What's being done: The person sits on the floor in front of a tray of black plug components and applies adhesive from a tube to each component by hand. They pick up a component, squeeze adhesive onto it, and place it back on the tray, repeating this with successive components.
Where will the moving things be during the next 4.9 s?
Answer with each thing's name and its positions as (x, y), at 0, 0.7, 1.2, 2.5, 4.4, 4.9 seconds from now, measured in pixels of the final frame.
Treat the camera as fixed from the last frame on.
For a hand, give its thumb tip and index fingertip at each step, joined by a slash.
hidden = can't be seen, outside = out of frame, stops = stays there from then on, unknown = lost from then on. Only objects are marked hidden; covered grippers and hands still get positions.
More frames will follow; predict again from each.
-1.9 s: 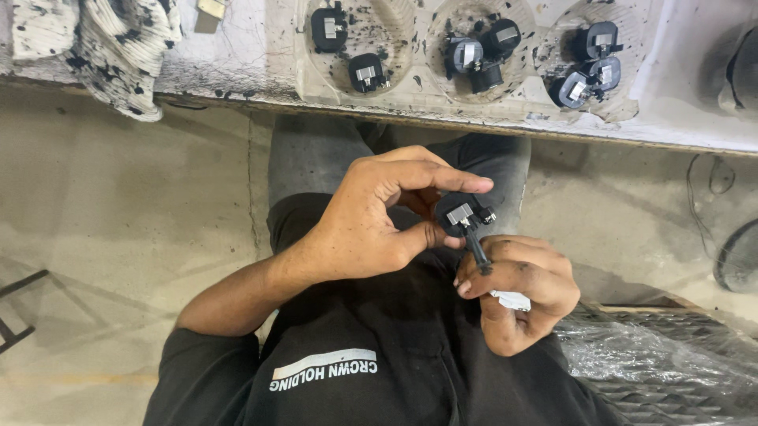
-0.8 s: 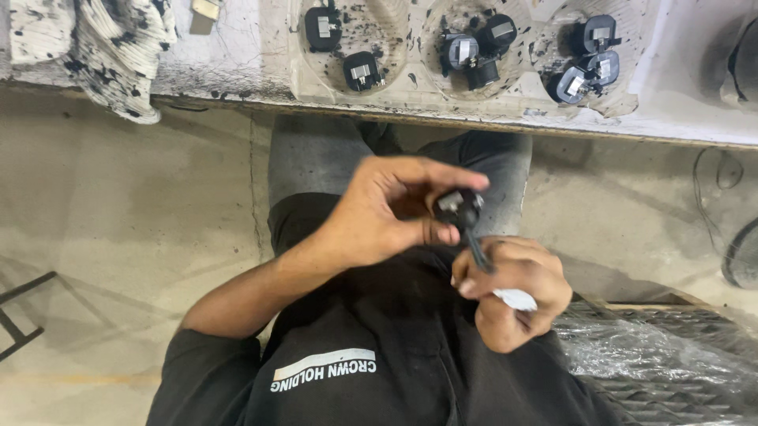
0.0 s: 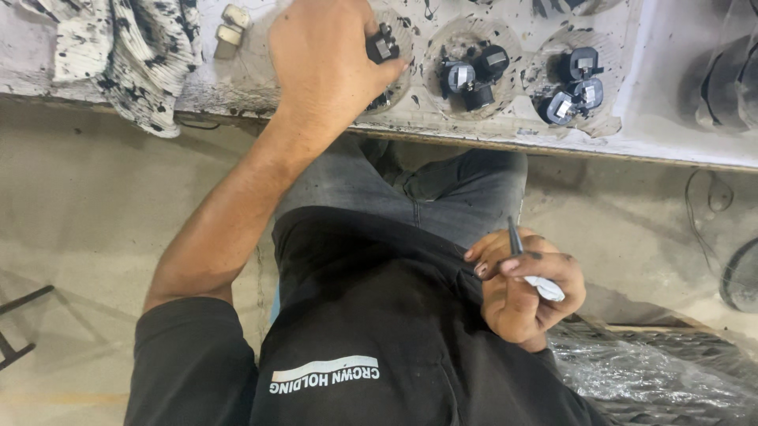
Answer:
crumpled adhesive tube: (529, 270) (466, 205) (322, 191) hidden hidden hidden
white and blue adhesive tube: hidden hidden hidden hidden outside (403, 156)
left hand: (397, 64)/(366, 36) (403, 202)/(391, 182) (318, 203)/(308, 187) (54, 146)/(25, 165) outside (424, 189)/(411, 129)
right hand: (533, 274)/(521, 264) (458, 212)/(470, 192) (339, 194)/(339, 180) (288, 161)/(281, 155) (257, 130)/(248, 117) (411, 190)/(437, 146)

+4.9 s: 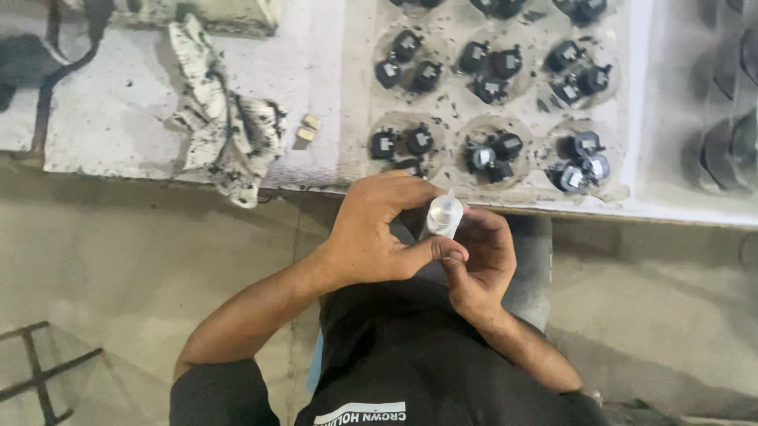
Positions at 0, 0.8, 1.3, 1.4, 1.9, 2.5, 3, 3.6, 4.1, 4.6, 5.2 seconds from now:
white and blue adhesive tube: (441, 225) (622, 278) (611, 283) (597, 283) (571, 304) (578, 301) (578, 298) (575, 300) (599, 305) (587, 303) (581, 301)
black plug component: (480, 159) (480, 164) (495, 182) (489, 209) (496, 233) (504, 235) (499, 232) (495, 229) (506, 241) (512, 252) (505, 249)
left hand: (461, 251)/(448, 203) (466, 179)/(473, 158) (484, 202)/(482, 180) (488, 223)/(473, 202) (492, 250)/(502, 209) (497, 256)/(510, 210) (497, 254)/(506, 206) (493, 252)/(498, 205) (505, 265)/(510, 219) (507, 276)/(513, 232) (494, 265)/(507, 230)
right hand: (448, 255)/(468, 217) (632, 301)/(634, 276) (623, 305)/(635, 291) (606, 306)/(625, 295) (570, 315)/(608, 333) (583, 307)/(618, 336) (585, 305)/(617, 331) (580, 304)/(614, 332) (601, 317)/(636, 339) (591, 317)/(629, 340) (584, 309)/(617, 334)

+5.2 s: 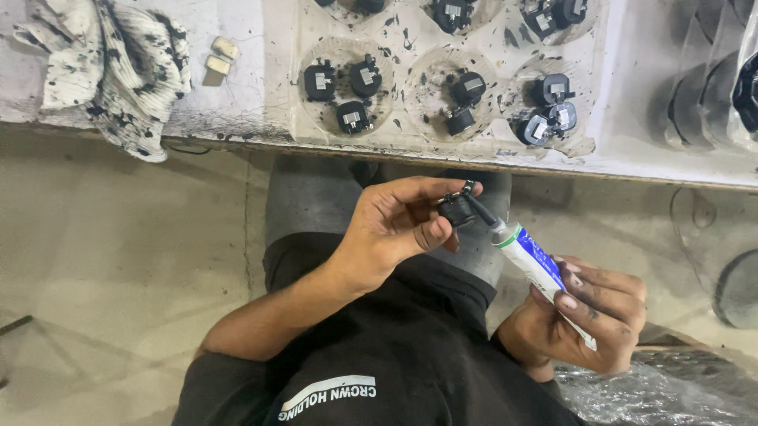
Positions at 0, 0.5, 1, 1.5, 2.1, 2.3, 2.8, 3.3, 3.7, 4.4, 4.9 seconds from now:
white and blue adhesive tube: (534, 263) (559, 261) (570, 262) (583, 262) (583, 258) (575, 258) (575, 251) (527, 270) (530, 267) (519, 266) (519, 267)
black plug component: (457, 208) (432, 174) (439, 185) (423, 77) (426, 80) stops
black plug component: (459, 120) (459, 120) (459, 120) (459, 120) (461, 131) (462, 136) (463, 149) (444, 190) stops
left hand: (445, 226)/(461, 185) (436, 196)/(435, 150) (438, 184)/(442, 150) (414, 101)/(417, 62) (447, 128)/(463, 126) (451, 125)/(462, 126) (453, 174)/(461, 135) (441, 209)/(446, 156) (430, 206)/(440, 160) (428, 213)/(447, 166) (438, 214)/(449, 164)
right hand: (536, 271)/(567, 296) (570, 280)/(603, 293) (584, 285)/(623, 300) (598, 289)/(627, 298) (596, 286)/(626, 293) (588, 286)/(616, 292) (587, 281)/(611, 272) (525, 281)/(573, 303) (524, 272)/(562, 296) (525, 269)/(550, 294) (523, 268)/(555, 295)

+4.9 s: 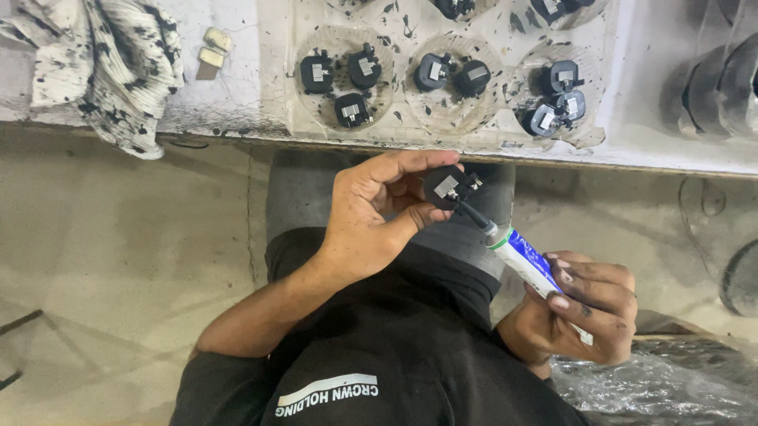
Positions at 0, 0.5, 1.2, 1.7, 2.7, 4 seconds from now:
white and blue adhesive tube: (525, 263) (536, 262) (527, 261) (594, 268) (587, 265) (578, 239)
black plug component: (445, 187) (460, 213) (453, 212) (430, 115) (443, 112) (447, 113)
black plug component: (473, 77) (473, 77) (473, 77) (473, 77) (473, 77) (451, 180)
left hand: (441, 208)/(452, 157) (456, 233)/(467, 182) (440, 225)/(458, 187) (430, 152)/(428, 88) (418, 121)/(450, 99) (458, 209)/(458, 145)
right hand: (529, 263)/(562, 291) (543, 283)/(577, 296) (542, 266)/(569, 294) (598, 288)/(639, 311) (597, 288)/(630, 306) (584, 270)/(612, 259)

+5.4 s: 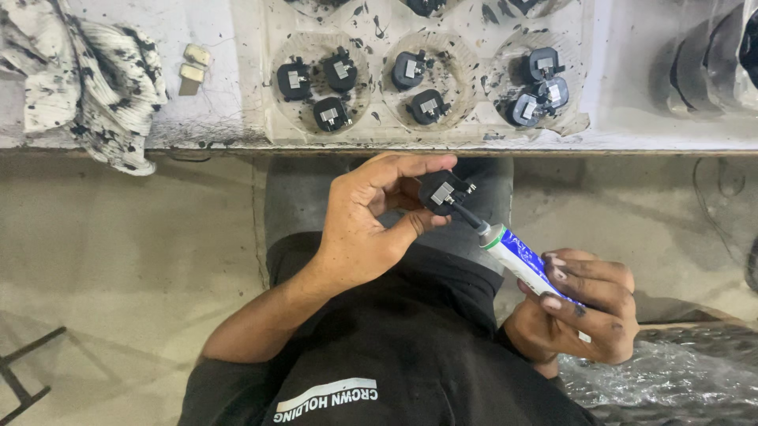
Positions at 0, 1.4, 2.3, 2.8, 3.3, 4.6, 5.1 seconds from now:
white and blue adhesive tube: (520, 262) (531, 261) (602, 266) (623, 256) (617, 252) (638, 302) (638, 300)
black plug component: (442, 193) (456, 215) (449, 61) (452, 87) stops
left hand: (436, 213)/(449, 162) (447, 233)/(460, 190) (449, 87)/(428, 50) (456, 102)/(420, 73) (404, 261)/(365, 210) (215, 154)/(200, 112) unknown
right hand: (516, 274)/(551, 295) (539, 267)/(569, 298) (612, 287)/(644, 312) (625, 286)/(648, 307) (649, 273)/(680, 299) (638, 323)/(673, 347) (638, 323)/(669, 350)

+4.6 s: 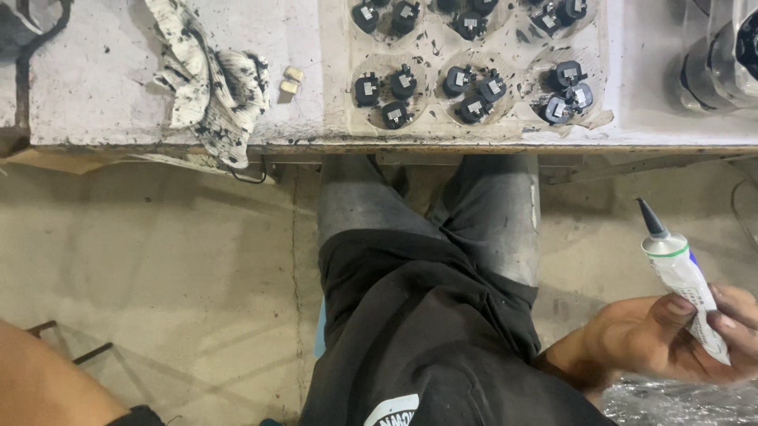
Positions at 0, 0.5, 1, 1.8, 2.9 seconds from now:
white and blue adhesive tube: (682, 276) (682, 276) (689, 277) (638, 242) (549, 267)
black plug component: (566, 75) (566, 75) (566, 75) (563, 70) (473, 194)
right hand: (685, 295)/(725, 319) (685, 297)/(721, 322) (692, 290)/(729, 321) (657, 260)/(667, 258) (553, 270)/(594, 295)

